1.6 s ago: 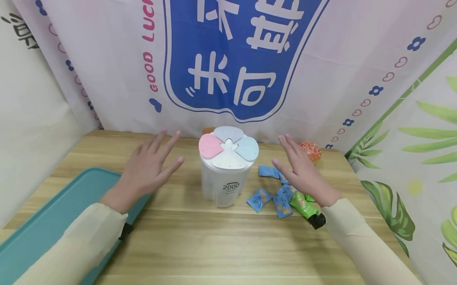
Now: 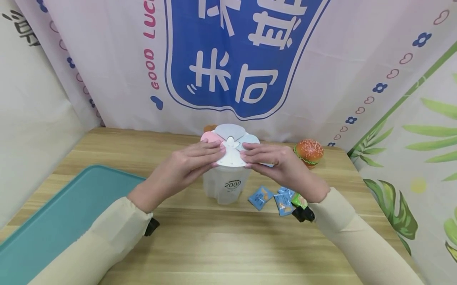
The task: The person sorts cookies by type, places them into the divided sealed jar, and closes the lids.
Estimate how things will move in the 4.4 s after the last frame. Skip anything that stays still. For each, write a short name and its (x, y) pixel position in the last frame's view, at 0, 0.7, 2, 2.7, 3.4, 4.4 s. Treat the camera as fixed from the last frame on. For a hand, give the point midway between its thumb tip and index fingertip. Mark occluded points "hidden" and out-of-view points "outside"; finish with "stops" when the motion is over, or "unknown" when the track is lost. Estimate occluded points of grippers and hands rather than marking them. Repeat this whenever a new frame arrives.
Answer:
white flip lid of the jar: (231, 158) (232, 149) (233, 143) stops
blue cookie packet: (261, 198) (261, 198) (261, 198) (261, 198) (259, 197) (265, 190)
left hand: (213, 162) (216, 159) (218, 152) stops
right hand: (240, 164) (239, 154) (252, 138) (259, 187) (256, 192) (260, 182)

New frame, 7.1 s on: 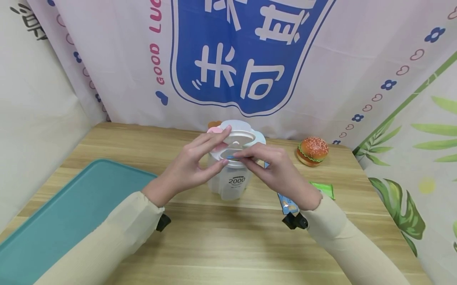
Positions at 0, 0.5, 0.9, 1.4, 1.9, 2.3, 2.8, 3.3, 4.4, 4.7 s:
blue cookie packet: (288, 204) (288, 204) (288, 204) (288, 204) (288, 204) (288, 204) (287, 202) (288, 203) (286, 187) (284, 175)
right hand: (232, 160) (232, 163) (232, 164) (234, 163) (264, 160) (275, 186) (277, 197) (278, 198) (279, 182) (279, 170)

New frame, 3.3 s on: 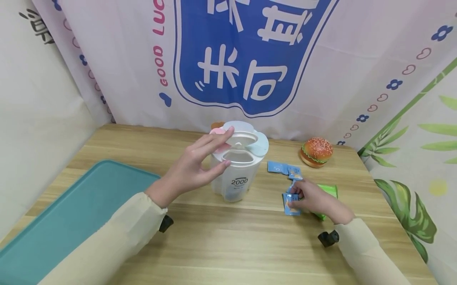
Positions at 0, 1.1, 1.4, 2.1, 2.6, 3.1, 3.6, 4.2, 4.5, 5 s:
blue cookie packet: (291, 204) (289, 188) (286, 176) (263, 151) (245, 152) (239, 159) hidden hidden hidden hidden
right hand: (282, 200) (282, 183) (282, 171) (267, 150) (248, 153) (239, 161) (238, 164) (239, 164) (248, 158) (275, 153)

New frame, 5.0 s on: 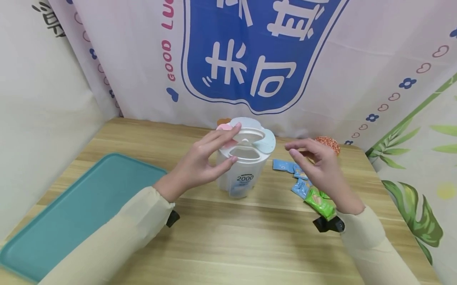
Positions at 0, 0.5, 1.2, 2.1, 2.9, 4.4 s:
blue cookie packet: (301, 171) (301, 171) (300, 171) (301, 171) (306, 164) (264, 139)
right hand: (282, 151) (295, 164) (293, 166) (294, 169) (301, 161) (267, 136)

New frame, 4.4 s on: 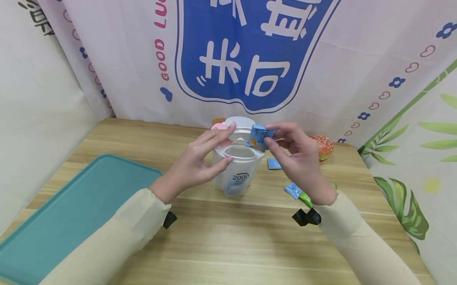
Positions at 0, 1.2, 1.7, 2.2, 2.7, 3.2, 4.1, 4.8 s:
blue cookie packet: (259, 138) (242, 153) hidden hidden hidden hidden hidden hidden
blue cookie packet: (293, 190) (293, 190) (293, 190) (293, 190) (293, 190) (293, 190) (297, 186) (299, 182)
right hand: (262, 136) (242, 160) (242, 161) (256, 156) (284, 168) (293, 181) (290, 182) (289, 176)

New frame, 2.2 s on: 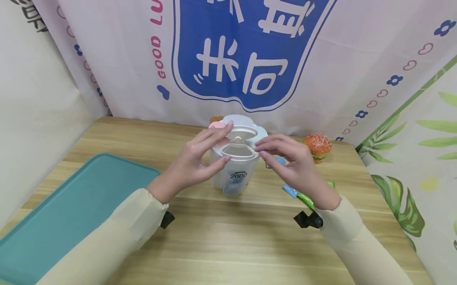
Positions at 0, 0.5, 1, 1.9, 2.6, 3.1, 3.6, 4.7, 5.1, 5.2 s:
blue cookie packet: (291, 189) (291, 189) (291, 189) (294, 185) (297, 181) (299, 165) (281, 145) (241, 152) (232, 153) hidden
right hand: (253, 155) (282, 166) (291, 180) (288, 181) (287, 175) (288, 157) (279, 140) (240, 153) (237, 157) (236, 156)

